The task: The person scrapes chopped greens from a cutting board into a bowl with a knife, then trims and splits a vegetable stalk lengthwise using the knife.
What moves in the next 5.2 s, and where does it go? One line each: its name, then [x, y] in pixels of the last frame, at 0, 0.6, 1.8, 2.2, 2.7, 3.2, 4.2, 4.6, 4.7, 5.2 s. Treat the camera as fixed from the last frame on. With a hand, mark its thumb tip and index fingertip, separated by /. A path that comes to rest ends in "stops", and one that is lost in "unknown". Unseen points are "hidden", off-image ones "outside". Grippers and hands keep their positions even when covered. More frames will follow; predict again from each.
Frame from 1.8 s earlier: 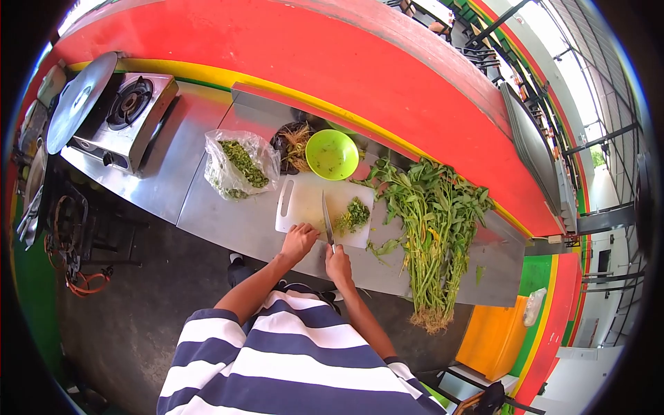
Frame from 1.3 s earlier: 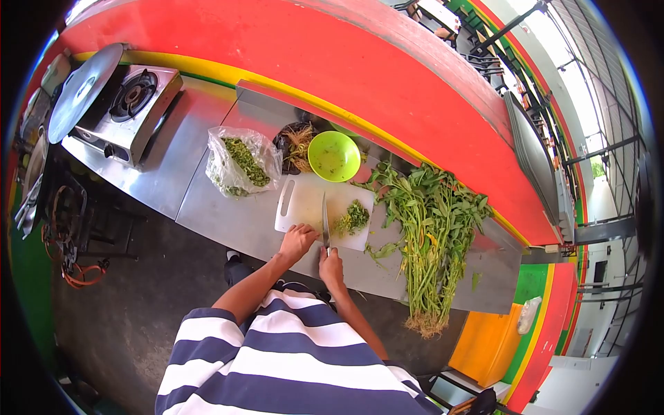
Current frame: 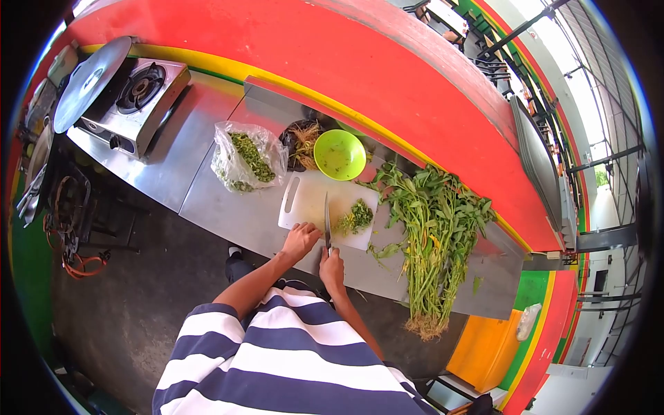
left hand: [317, 238]/[320, 235] [318, 234]/[318, 232] [315, 235]/[316, 233] [312, 238]/[315, 234] [306, 242]/[315, 233] stops

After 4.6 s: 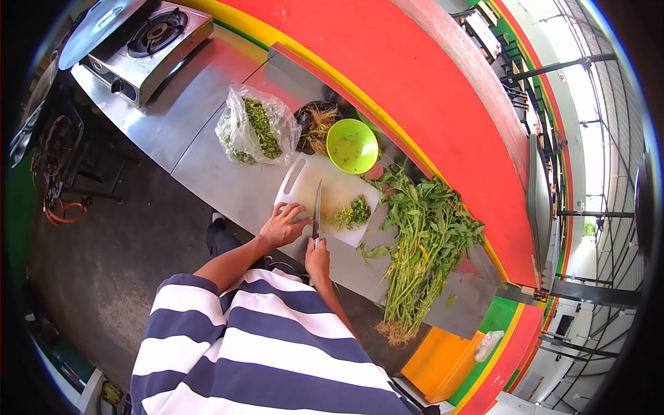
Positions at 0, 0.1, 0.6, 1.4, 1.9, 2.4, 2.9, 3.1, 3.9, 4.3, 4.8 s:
kitchen knife: [317, 212] [317, 213] [318, 210] [353, 221] [358, 229] [360, 242] [360, 243] [351, 238] [362, 257] [371, 265] [371, 262]
left hand: [298, 229]/[310, 219] [298, 229]/[310, 220] [300, 229]/[313, 220] [319, 228]/[325, 209] [351, 240]/[364, 219] [345, 261]/[365, 245] [358, 246]/[372, 229] [355, 267]/[367, 257] [357, 234]/[368, 220] [338, 228]/[337, 201] [357, 236]/[359, 211]
right hand: [310, 238]/[317, 243] [310, 238]/[316, 243] [311, 236]/[318, 241] [345, 245]/[344, 249] [352, 252]/[339, 256] [362, 264]/[341, 267] [354, 267]/[341, 266] [347, 268]/[347, 270] [354, 280]/[356, 282] [360, 287]/[357, 292] [359, 287]/[354, 292]

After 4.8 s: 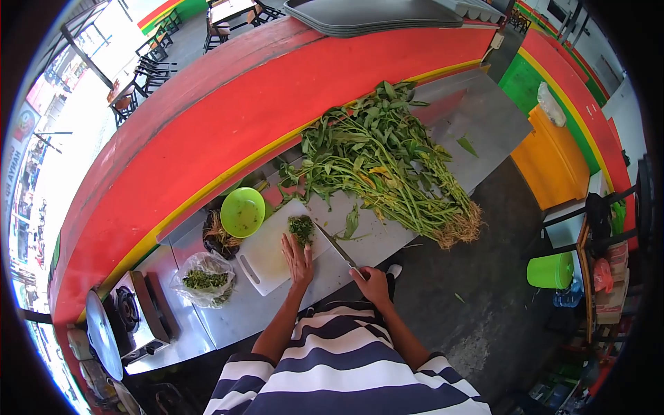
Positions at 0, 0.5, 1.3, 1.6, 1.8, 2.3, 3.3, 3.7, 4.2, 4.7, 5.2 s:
kitchen knife: [336, 247] [326, 234] [317, 230] [316, 240] [318, 231] [315, 228] [317, 238] [305, 236] [245, 244] [236, 226] [219, 239]
white plastic cutting board: [282, 246] [282, 246] [282, 246] [282, 246] [282, 245] [282, 248] [286, 265] [270, 284] [213, 275] [213, 263] [208, 265]
pile of chopped greens: [301, 228] [300, 228] [297, 232] [298, 233] [299, 232] [300, 232] [302, 239] [283, 257] [221, 241] [234, 217] [240, 215]
left hand: [308, 247]/[288, 235] [308, 241]/[285, 233] [302, 254]/[274, 237] [262, 279]/[242, 279] [256, 280]/[246, 280] [255, 285]/[251, 286] [267, 295]/[275, 291] [249, 318]/[259, 317] [199, 304]/[211, 308] [196, 289]/[208, 290] [191, 287]/[205, 289]
right hand: [351, 271]/[361, 274] [336, 253]/[341, 259] [329, 252]/[334, 259] [328, 257]/[333, 264] [330, 254]/[334, 261] [328, 251]/[334, 243] [332, 258]/[334, 263] [320, 261]/[325, 262] [273, 260]/[274, 258] [258, 235]/[263, 236] [240, 240]/[245, 242]

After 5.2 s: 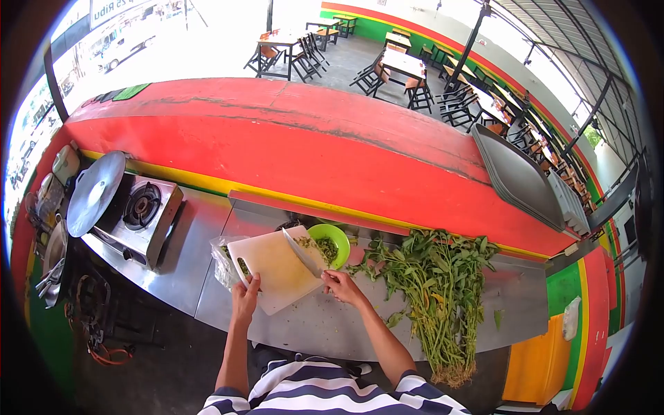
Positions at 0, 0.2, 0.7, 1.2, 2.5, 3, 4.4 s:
kitchen knife: [305, 256] [322, 254] [330, 260] [323, 261] [374, 335] [436, 345] [462, 341]
white plastic cutting board: [280, 268] [282, 270] [277, 266] [278, 270] [320, 324] [331, 324] [331, 324]
left hand: [257, 274]/[263, 285] [256, 276]/[261, 288] [254, 274]/[260, 286] [256, 277]/[262, 289] [286, 328]/[277, 315] [340, 358]/[344, 335] [439, 328]/[443, 323]
right hand: [325, 274]/[322, 276] [330, 268]/[329, 271] [340, 276]/[337, 279] [333, 275]/[331, 280] [365, 354]/[365, 360] [418, 357]/[415, 361] [445, 351]/[441, 353]

